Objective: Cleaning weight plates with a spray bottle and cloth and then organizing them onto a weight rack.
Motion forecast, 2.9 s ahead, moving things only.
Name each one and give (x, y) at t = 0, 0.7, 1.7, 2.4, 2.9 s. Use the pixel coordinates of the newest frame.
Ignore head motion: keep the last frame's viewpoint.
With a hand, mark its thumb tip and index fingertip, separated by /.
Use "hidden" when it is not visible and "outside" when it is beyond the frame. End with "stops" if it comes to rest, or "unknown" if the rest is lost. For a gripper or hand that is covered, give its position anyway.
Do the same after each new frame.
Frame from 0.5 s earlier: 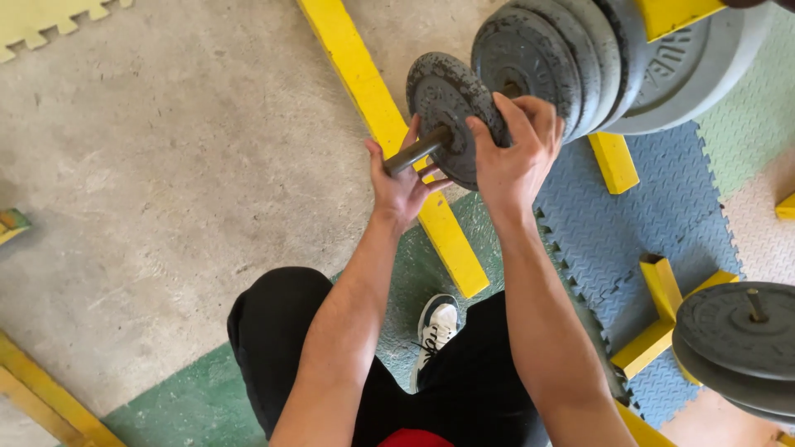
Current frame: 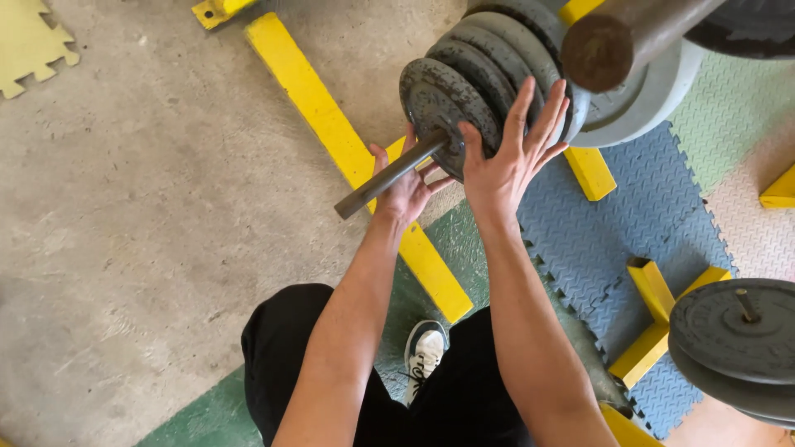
small worn gray weight plate: (447, 122) (453, 116) (472, 103) stops
left hand: (368, 143)/(413, 125) (374, 147)/(404, 134) (326, 251)/(331, 218) unknown
right hand: (462, 125)/(530, 78) (474, 116)/(534, 78) (450, 239)/(438, 198) unknown

